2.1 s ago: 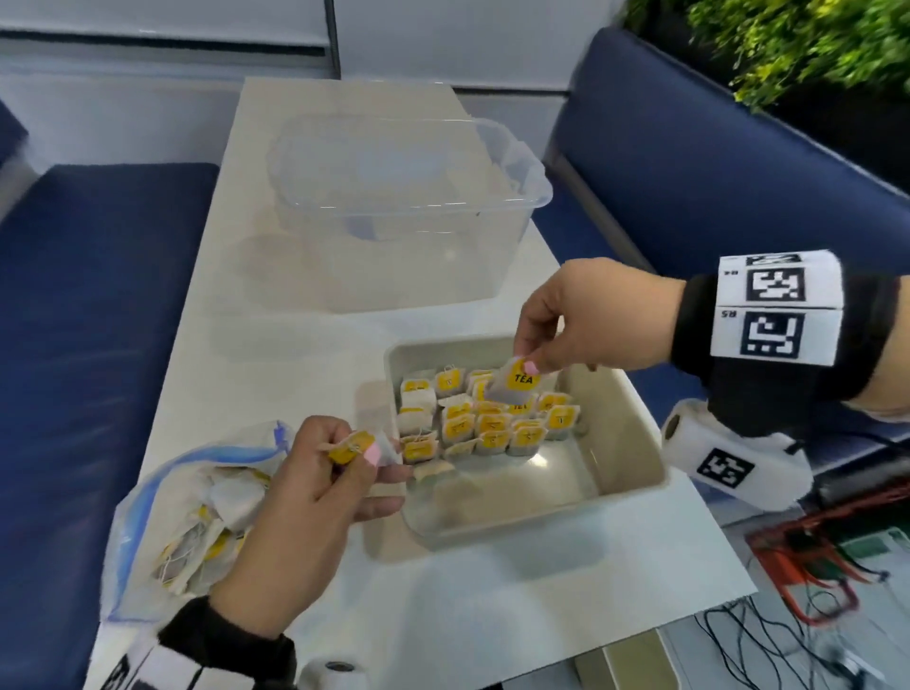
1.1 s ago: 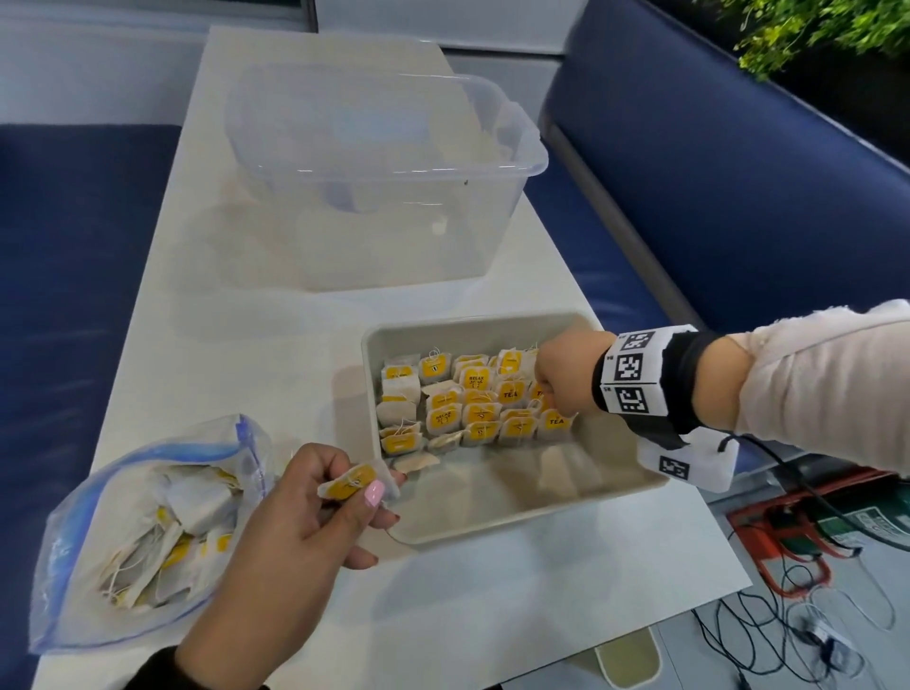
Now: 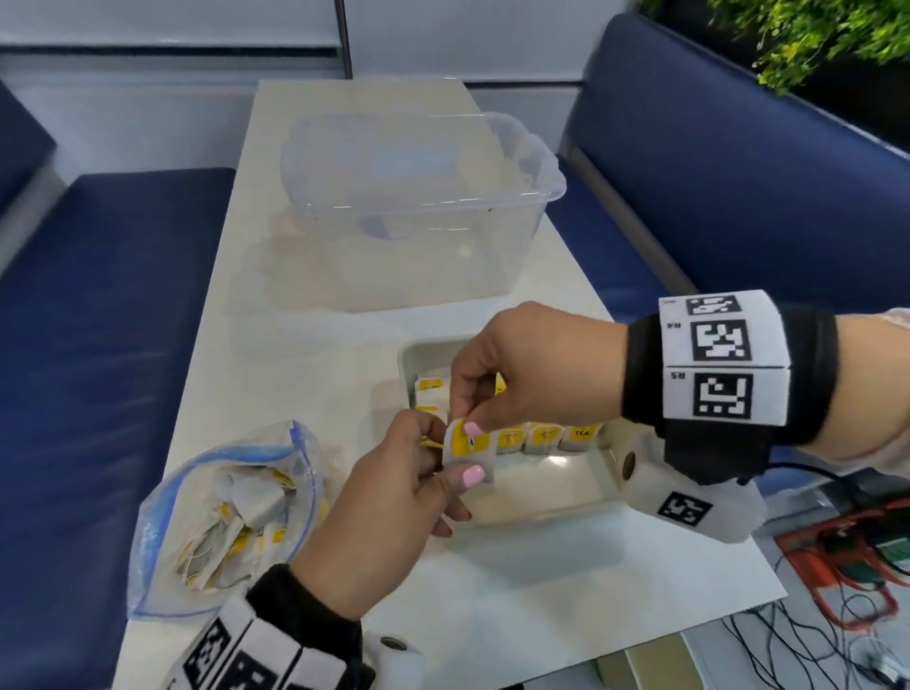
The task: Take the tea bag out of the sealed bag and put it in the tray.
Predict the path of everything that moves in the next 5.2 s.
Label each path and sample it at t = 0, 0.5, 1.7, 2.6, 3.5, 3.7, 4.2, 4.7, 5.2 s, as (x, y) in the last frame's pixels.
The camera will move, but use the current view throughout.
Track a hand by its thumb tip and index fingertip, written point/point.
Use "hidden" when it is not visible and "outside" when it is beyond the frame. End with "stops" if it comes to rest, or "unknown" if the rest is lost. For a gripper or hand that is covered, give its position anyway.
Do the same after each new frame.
white tea bag with yellow tag: (468, 445) (600, 429) (586, 458) (586, 458) (586, 458) (586, 458) (586, 458) hidden hidden
white tea bag with yellow tag: hidden hidden hidden hidden (235, 483) (277, 436) (483, 428) (461, 490) (440, 467)
left hand: (477, 463)/(457, 434) (454, 505)/(438, 476) (329, 471)/(321, 446) (156, 603)/(173, 500) (193, 446)/(217, 476) (292, 443)/(285, 452) (430, 525)/(429, 479) (441, 543)/(444, 512) (442, 540)/(444, 510)
right hand: (453, 423)/(453, 417) (594, 409)/(594, 408) (575, 406)/(576, 403) (262, 535)/(259, 537) (187, 454)/(186, 456) (272, 404)/(271, 401) (485, 412)/(487, 409) (472, 469)/(473, 468) (444, 447)/(451, 441)

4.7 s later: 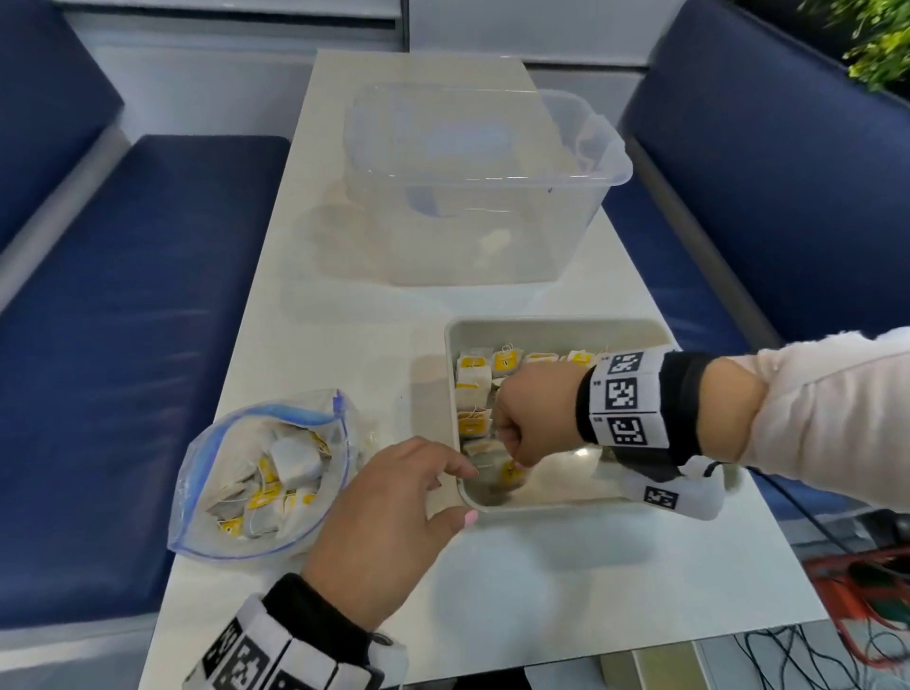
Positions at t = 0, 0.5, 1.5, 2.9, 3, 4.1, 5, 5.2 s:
white tea bag with yellow tag: (498, 468) (477, 444) (476, 443) (478, 452) (478, 453) (479, 453) (478, 455) (479, 438)
left hand: (479, 516)/(487, 485) (480, 513)/(487, 483) (473, 509)/(477, 483) (467, 507)/(466, 486) (468, 507)/(467, 486) (481, 503)/(484, 484) stops
right hand: (511, 449)/(511, 448) (484, 424)/(490, 419) (477, 434)/(502, 419) (486, 455)/(506, 416) (481, 448)/(492, 415) (486, 450)/(503, 427) (499, 471)/(466, 464) (501, 473)/(476, 446)

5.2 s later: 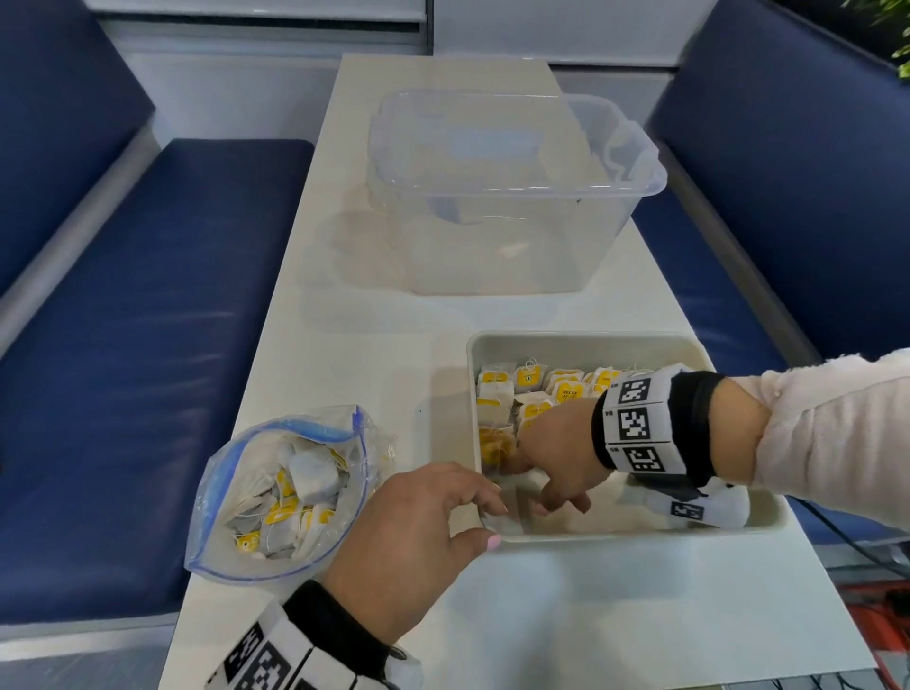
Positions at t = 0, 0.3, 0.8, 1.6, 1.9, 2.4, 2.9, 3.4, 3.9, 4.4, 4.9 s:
white tea bag with yellow tag: (500, 458) (505, 469) (503, 476) (503, 476) (512, 501) (516, 521) (537, 503) (561, 481) (523, 419) (538, 399) (508, 480)
left hand: (504, 532)/(511, 514) (508, 535)/(513, 522) (511, 536)/(516, 510) (503, 537)/(509, 523) (506, 534)/(510, 526) (505, 531)/(510, 523) (507, 528)/(511, 519) (490, 468)/(500, 449) (520, 415)/(516, 417) (508, 449)/(493, 416) (496, 486)/(481, 459)
right hand: (524, 496)/(497, 464) (521, 484)/(522, 459) (508, 469)/(484, 448) (511, 464)/(509, 454) (522, 504)/(490, 490) (524, 516)/(490, 505) (525, 517)/(524, 517) (551, 484)/(545, 473) (523, 388)/(529, 388) (540, 367)/(516, 373) (507, 477)/(508, 461)

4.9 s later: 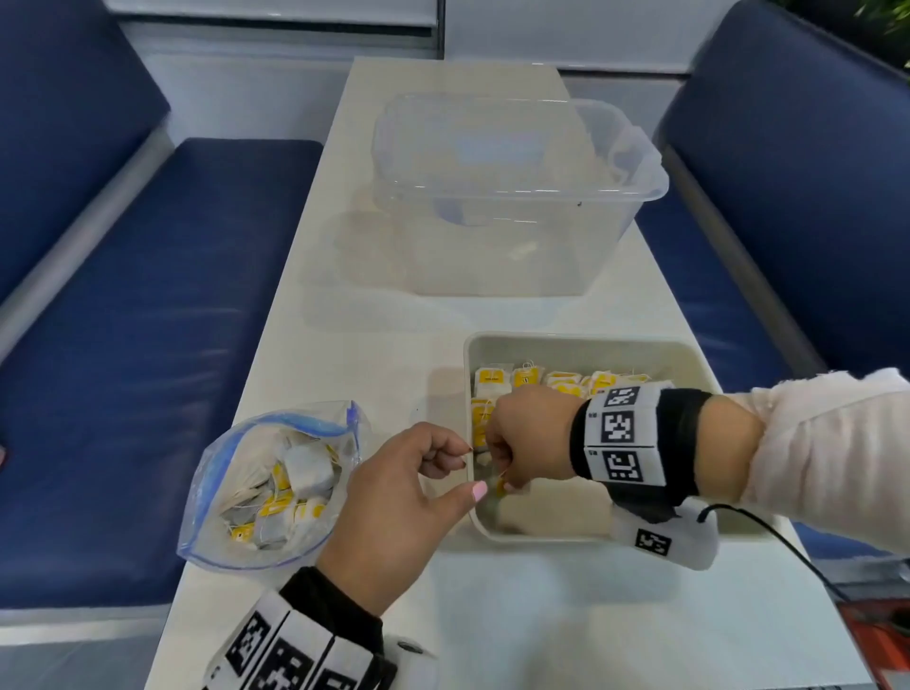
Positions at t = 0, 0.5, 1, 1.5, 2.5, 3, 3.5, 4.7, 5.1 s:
white tea bag with yellow tag: (499, 481) (490, 455) (493, 457) hidden hidden hidden hidden hidden hidden
white tea bag with yellow tag: hidden hidden hidden hidden hidden (231, 439) (224, 431) (228, 441) (177, 377)
white tea bag with yellow tag: hidden hidden hidden hidden hidden (232, 429) (214, 407) (241, 419) (154, 344)
left hand: (485, 486)/(470, 458) (482, 475)/(467, 445) (470, 463)/(457, 436) (234, 515)/(254, 464) (195, 524)/(197, 444) (205, 468)/(184, 399) (220, 416)/(254, 385) (224, 399)/(278, 424) (126, 317)/(253, 304)
right hand: (498, 478)/(501, 462) (490, 457)/(499, 431) (500, 477)/(506, 426) (313, 428)/(317, 418) (242, 484)/(261, 462) (261, 420)/(273, 444) (252, 434)/(255, 398) (282, 429)/(248, 425) (223, 439)/(214, 447)

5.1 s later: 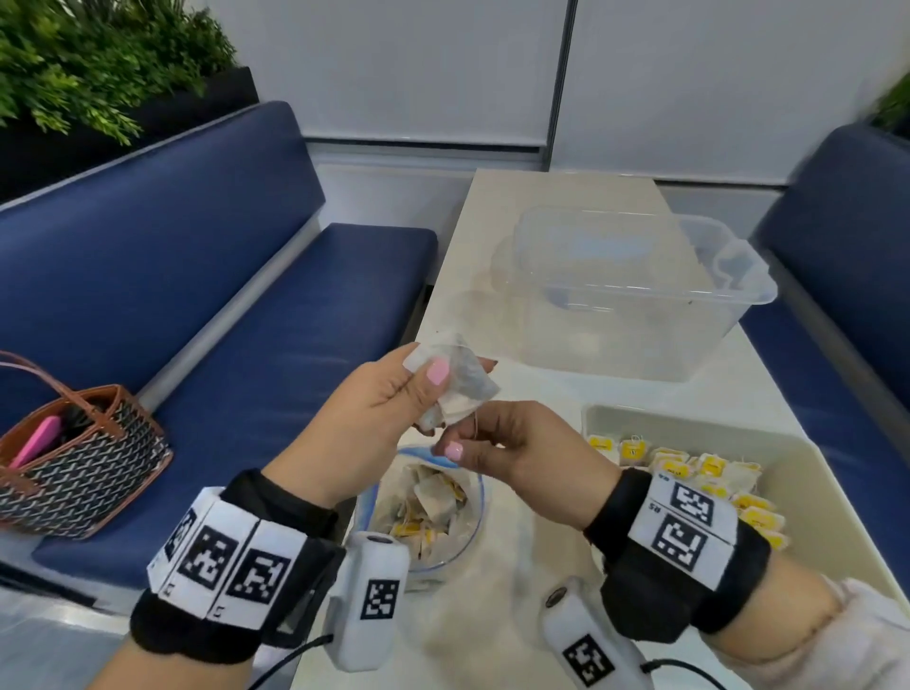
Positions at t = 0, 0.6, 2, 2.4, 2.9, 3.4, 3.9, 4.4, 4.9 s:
white tea bag with yellow tag: (459, 394) (512, 417) (663, 555) (638, 529) stops
white tea bag with yellow tag: (446, 373) (494, 408) (573, 514) (578, 512) (585, 516) (581, 478) (666, 468) (701, 542) (685, 536)
left hand: (452, 355)/(494, 355) (499, 398)/(465, 422) (594, 502)/(615, 506) (601, 499)/(616, 504) (580, 507)/(628, 493) (575, 485)/(589, 446) (615, 462)/(617, 446) (614, 564)/(629, 519) (617, 558)/(631, 520)
right hand: (439, 446)/(440, 450) (531, 422)/(556, 386) (673, 533)/(664, 534) (655, 507)/(657, 510) (651, 521)/(647, 513) (638, 498)/(631, 460) (665, 457)/(666, 448) (699, 519)/(694, 523) (690, 517)/(693, 520)

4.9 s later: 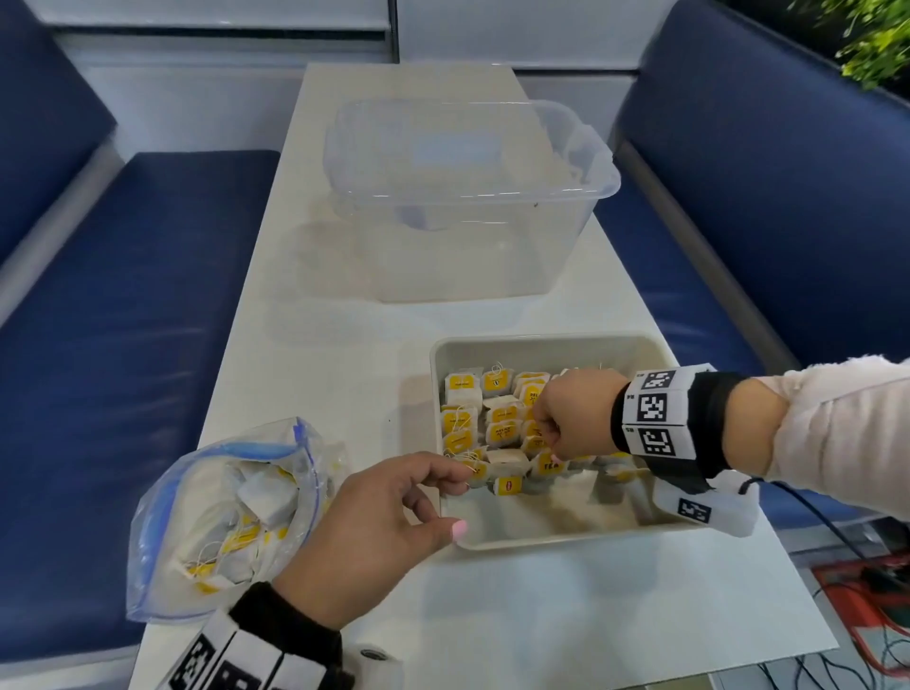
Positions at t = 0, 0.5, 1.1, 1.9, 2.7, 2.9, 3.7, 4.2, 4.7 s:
white tea bag with yellow tag: (267, 494) (267, 494) (267, 494) (229, 512) (154, 508) (296, 477) (603, 473) (587, 470) (591, 488)
left hand: (467, 521)/(477, 477) (444, 508)/(457, 472) (184, 567)/(187, 496) (163, 539)/(168, 476) (120, 489)/(163, 494) (298, 444)/(307, 471) (480, 544)/(484, 513) (481, 545)/(484, 515) (484, 548)/(490, 519)
right hand: (551, 441)/(553, 444) (565, 448)/(566, 432) (247, 498)/(223, 503) (215, 490)/(200, 492) (131, 449)/(119, 445) (290, 440)/(294, 431) (607, 443)/(605, 452) (588, 438)/(589, 445) (597, 441)/(594, 441)

